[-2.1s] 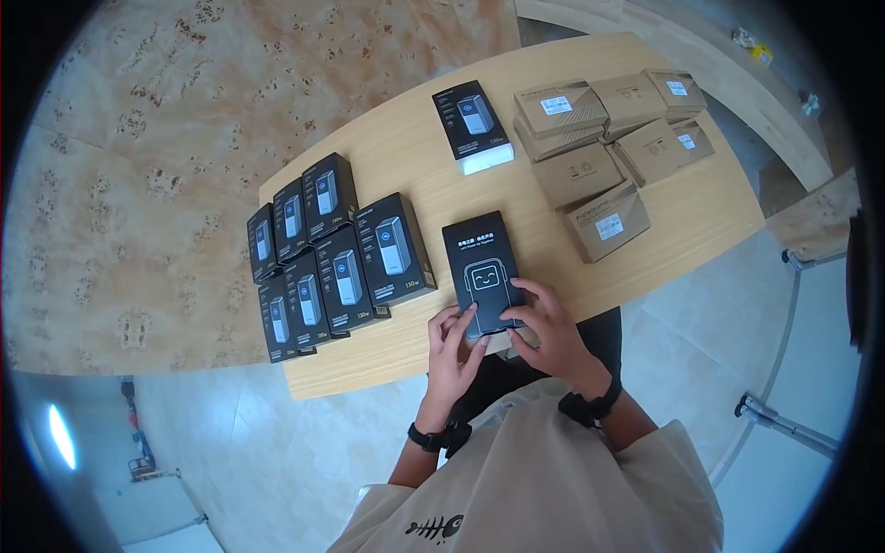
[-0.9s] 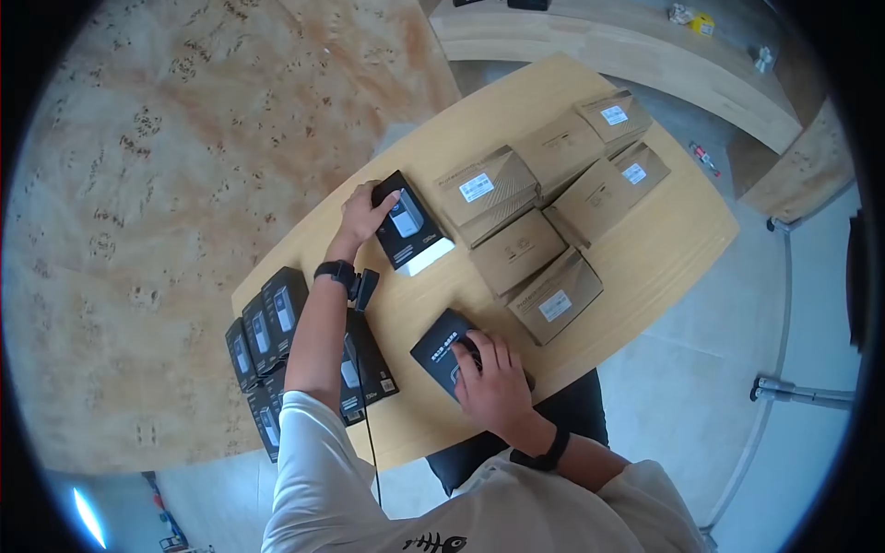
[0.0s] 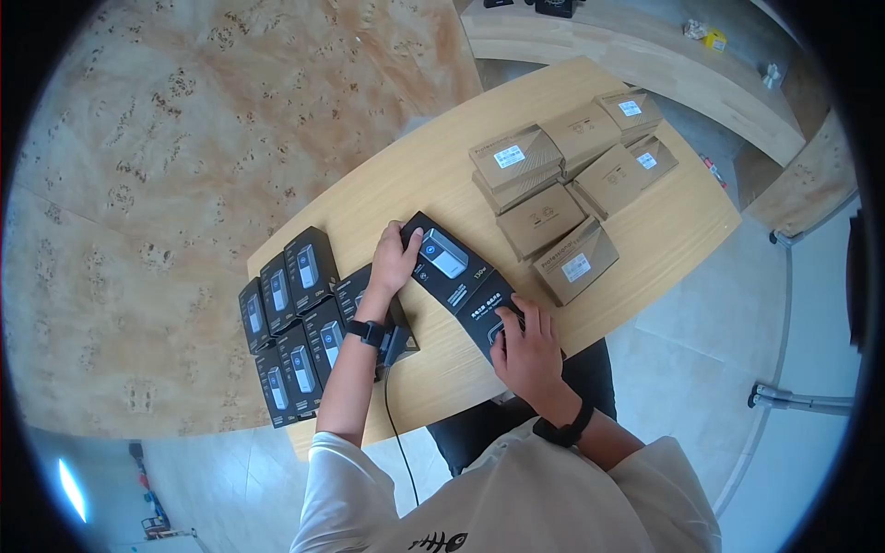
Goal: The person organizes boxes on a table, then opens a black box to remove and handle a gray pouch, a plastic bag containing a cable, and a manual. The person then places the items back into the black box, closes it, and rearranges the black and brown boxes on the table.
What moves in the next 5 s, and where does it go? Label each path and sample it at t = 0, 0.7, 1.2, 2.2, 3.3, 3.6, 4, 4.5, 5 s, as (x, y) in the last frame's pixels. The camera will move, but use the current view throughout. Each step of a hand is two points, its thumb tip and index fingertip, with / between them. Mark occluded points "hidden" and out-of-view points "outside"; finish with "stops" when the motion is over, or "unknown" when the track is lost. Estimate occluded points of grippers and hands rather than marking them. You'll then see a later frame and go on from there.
black printed box sleeve: (445, 259) (446, 257) (446, 260) (473, 294) (471, 295) (475, 296) (475, 297) (476, 298) (462, 297)
left hand: (420, 229)/(406, 230) (420, 226)/(408, 226) (420, 229)/(408, 228) (454, 256)/(438, 244) (455, 256)/(439, 241) (458, 258)/(442, 242) (459, 260)/(442, 243) (460, 262)/(442, 245) (453, 367)/(452, 369)
right hand: (501, 336)/(504, 309) (497, 335)/(501, 309) (498, 342)/(502, 314) (470, 338)/(469, 319) (481, 359)/(492, 362) (480, 360)/(493, 364) (480, 360)/(495, 364) (484, 360)/(496, 363) (512, 317)/(517, 295)

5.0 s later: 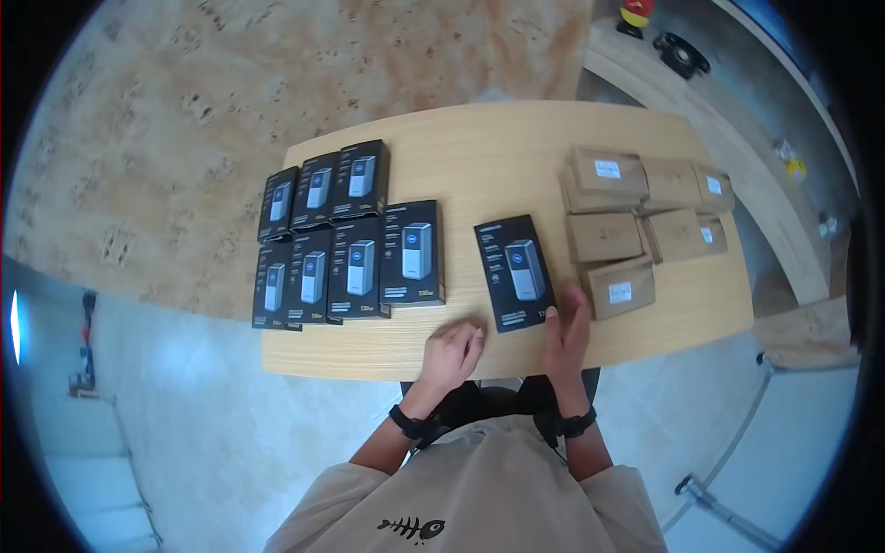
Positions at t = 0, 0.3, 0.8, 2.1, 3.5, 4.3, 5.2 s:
black printed box sleeve: (514, 272) (511, 251) (530, 248) (469, 227) (472, 152) (450, 141) (450, 141)
black charger box: (413, 252) (413, 252) (413, 252) (413, 252) (439, 193) (452, 194) (452, 194)
left hand: (478, 334)/(475, 336) (462, 334)/(457, 336) (454, 339)/(449, 321) (390, 315)/(361, 291) (409, 357)/(408, 349) (280, 322)/(237, 309) (271, 319)/(262, 309)
right hand: (554, 311)/(566, 293) (517, 281)/(533, 261) (525, 286)/(538, 274) (441, 279)/(441, 268) (428, 223)/(435, 200) (417, 319)/(415, 287) (370, 312)/(386, 278)

